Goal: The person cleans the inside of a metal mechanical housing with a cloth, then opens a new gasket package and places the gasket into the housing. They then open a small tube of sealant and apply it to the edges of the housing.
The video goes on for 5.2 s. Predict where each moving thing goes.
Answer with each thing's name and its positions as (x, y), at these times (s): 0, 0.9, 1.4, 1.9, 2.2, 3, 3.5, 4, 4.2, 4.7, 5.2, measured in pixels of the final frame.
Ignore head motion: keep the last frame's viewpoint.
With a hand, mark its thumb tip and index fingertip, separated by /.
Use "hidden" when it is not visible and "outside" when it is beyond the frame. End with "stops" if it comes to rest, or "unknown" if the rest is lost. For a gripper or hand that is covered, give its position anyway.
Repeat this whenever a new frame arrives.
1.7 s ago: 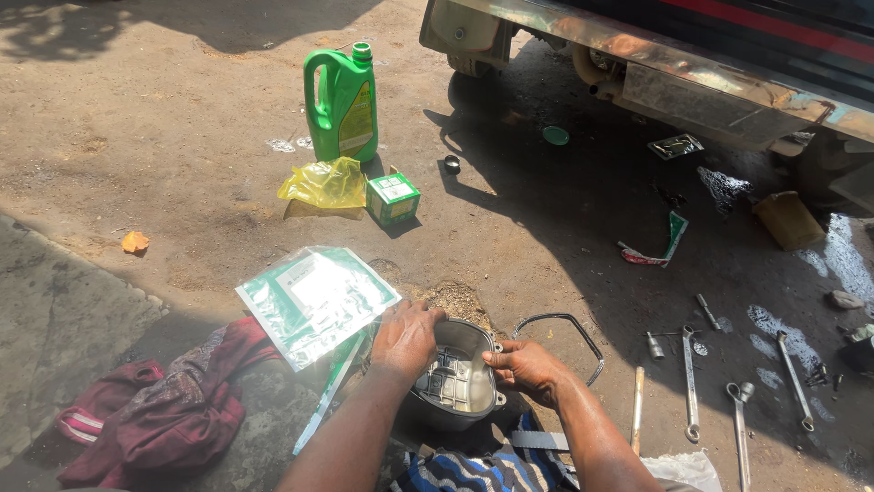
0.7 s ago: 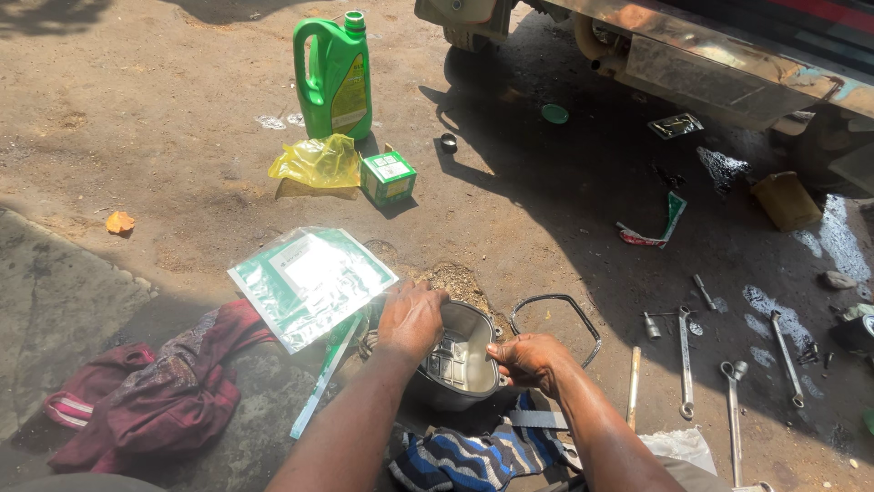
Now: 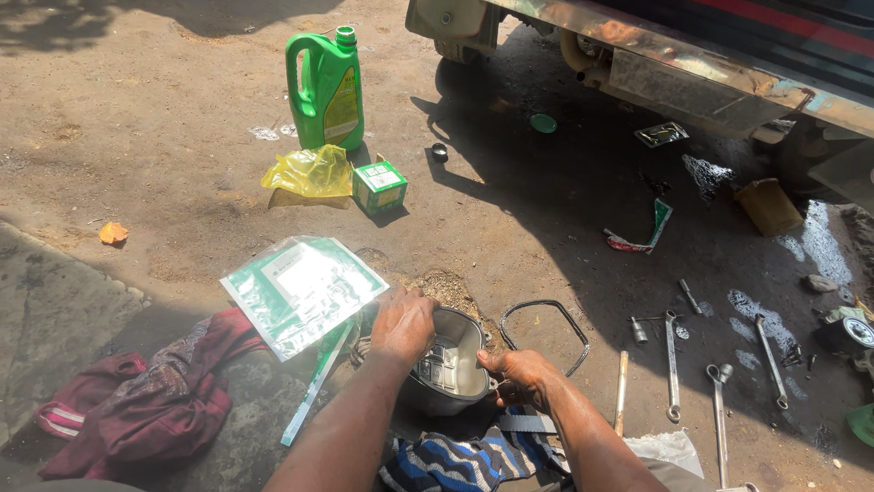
left hand: (422, 325)/(434, 311) (422, 328)/(431, 313) (424, 324)/(433, 312) (423, 332)/(431, 313) (421, 334)/(432, 313) (437, 354)/(463, 304) (411, 319)/(417, 302) (410, 324)/(419, 305) (407, 325)/(418, 303) (411, 332)/(389, 354) (425, 327)/(427, 306)
right hand: (477, 353)/(487, 373) (480, 341)/(485, 338) (479, 349)/(483, 340) (476, 344)/(485, 334) (478, 349)/(479, 326) (480, 332)/(480, 324) (485, 318)/(472, 319) (474, 324)/(468, 325) (484, 331)/(473, 324) (486, 332)/(479, 330) (485, 380)/(516, 378)

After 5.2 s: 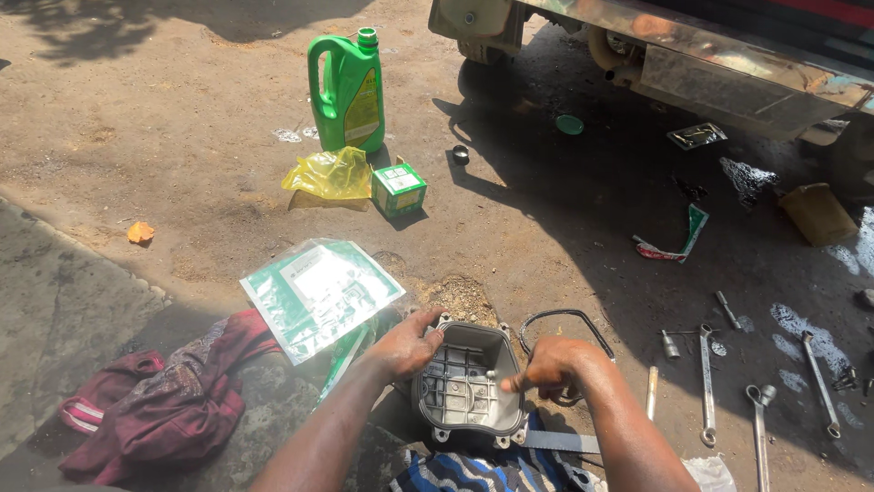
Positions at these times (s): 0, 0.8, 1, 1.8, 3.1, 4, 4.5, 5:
grey metal housing cover: (470, 383) (450, 362) (451, 361) (468, 365) (455, 405) stops
small red and white sealant tube: (655, 253) (655, 253) (655, 253) (655, 253) (655, 253) (577, 254) (470, 248) hidden
blue striped cloth: (485, 473) (485, 473) (485, 473) (485, 473) (485, 473) (485, 473) (461, 413) (495, 314)
left hand: (442, 331)/(445, 309) (445, 321)/(446, 313) (447, 320)/(448, 313) (463, 316)/(433, 312) (438, 311)/(428, 321) (513, 293)/(499, 279) (455, 292)/(468, 290) (470, 327)/(487, 319)
right hand: (502, 389)/(535, 388) (456, 332)/(454, 319) (462, 334)/(452, 319) (482, 323)/(484, 326) (700, 292)/(718, 248) (576, 272)/(578, 272) (469, 422)/(467, 409) (495, 325)/(492, 294)

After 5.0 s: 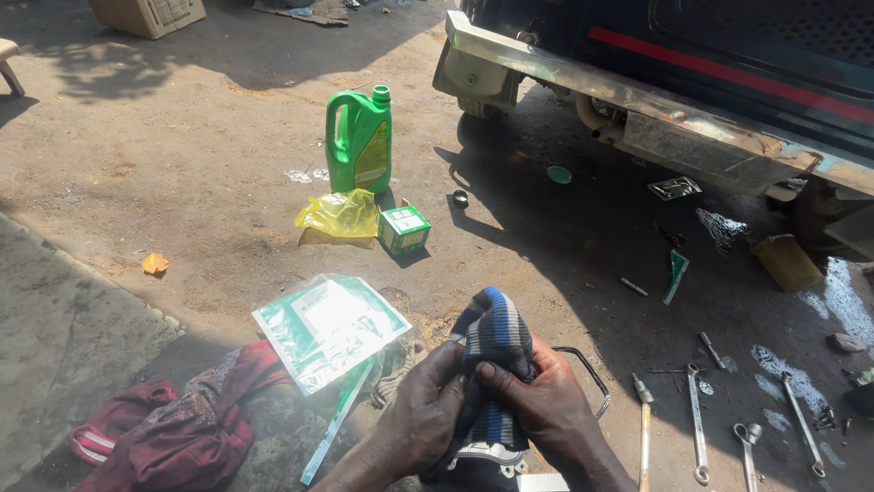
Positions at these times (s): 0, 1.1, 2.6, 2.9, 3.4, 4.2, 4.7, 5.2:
grey metal housing cover: (486, 465) (486, 465) (486, 465) (486, 465) (486, 465) (486, 465) (416, 423) (404, 413)
small red and white sealant tube: hidden (472, 384) (435, 364) (438, 367) (447, 373) (444, 388) (363, 368) (368, 368)
blue striped cloth: (492, 362) (620, 392) stops
left hand: (468, 374)/(484, 367) (473, 412)/(480, 412) (459, 368)/(463, 400) (455, 368)/(449, 409) (452, 372)/(467, 393) (459, 384)/(461, 413) (394, 386)/(389, 380) (422, 398)/(414, 385)
right hand: (492, 373)/(487, 343) (526, 348)/(503, 332) (475, 373)/(460, 361) (465, 376)/(453, 367) (472, 389)/(463, 383) (476, 395)/(464, 380) (463, 413)/(449, 379) (468, 390)/(463, 349)

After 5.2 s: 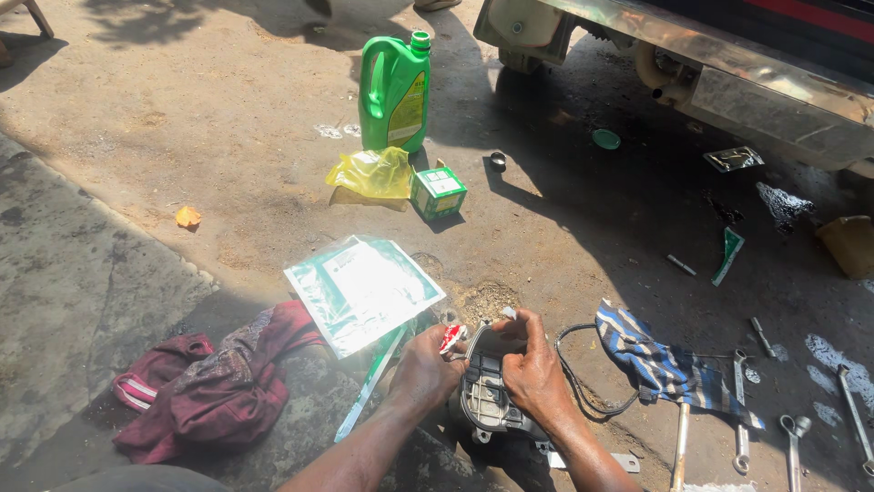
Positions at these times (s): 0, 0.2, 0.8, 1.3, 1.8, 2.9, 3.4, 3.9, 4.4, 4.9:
grey metal housing cover: (489, 387) (484, 384) (492, 381) (508, 377) (483, 384) (494, 376) (501, 379) stops
small red and white sealant tube: (452, 338) (454, 339) (446, 338) (442, 333) (440, 332) (437, 321) (439, 323) stops
left hand: (468, 362)/(459, 348) (465, 362)/(460, 346) (464, 364)/(456, 345) (454, 354)/(458, 354) (447, 352)/(452, 351) (434, 333)/(445, 341) (435, 340)/(446, 345) (441, 349)/(449, 349) (448, 352)/(453, 354) (453, 359)/(454, 354)
right hand: (516, 357)/(511, 314) (507, 367)/(492, 318) (493, 378)/(483, 338) (481, 392)/(479, 339) (502, 395)/(484, 334) (494, 416)/(462, 389) (505, 407)/(460, 355) (507, 420)/(456, 381) (528, 432)/(468, 413) (546, 440)/(482, 425)

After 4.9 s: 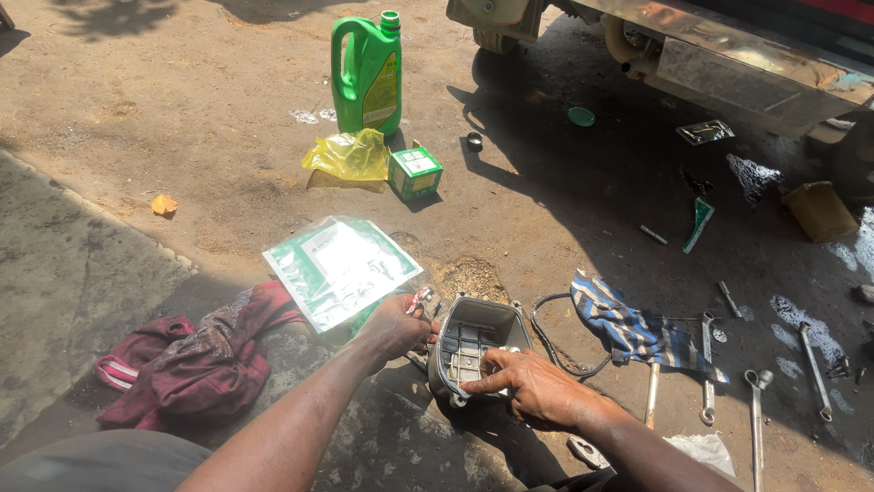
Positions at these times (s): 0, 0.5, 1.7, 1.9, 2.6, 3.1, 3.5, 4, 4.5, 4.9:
left hand: (432, 329)/(434, 325) (436, 328)/(434, 325) (436, 328)/(433, 326) (434, 333)/(434, 323) (435, 366)/(438, 320) (435, 359)/(436, 316) (430, 362)/(436, 318) (437, 357)/(437, 318) stops
right hand: (521, 400)/(461, 389) (546, 395)/(486, 394) (557, 421)/(538, 369) (547, 418)/(536, 367) (562, 419)/(547, 364) (543, 435)/(539, 373) (543, 427)/(544, 391) (530, 430)/(536, 395) (500, 441)/(469, 376) (512, 434)/(505, 388)

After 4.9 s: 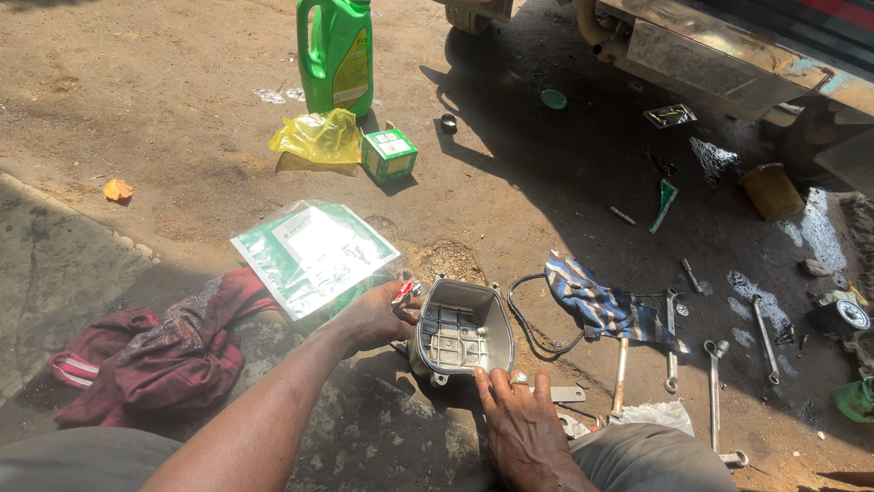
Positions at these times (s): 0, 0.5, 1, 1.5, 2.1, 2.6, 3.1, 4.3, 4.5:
right hand: (494, 413)/(486, 370) (532, 342)/(510, 315) (529, 352)/(504, 311) (535, 353)/(507, 312) (550, 349)/(520, 325) (550, 341)/(517, 326) (518, 327)/(502, 300) (537, 340)/(510, 309) (533, 350)/(507, 323)

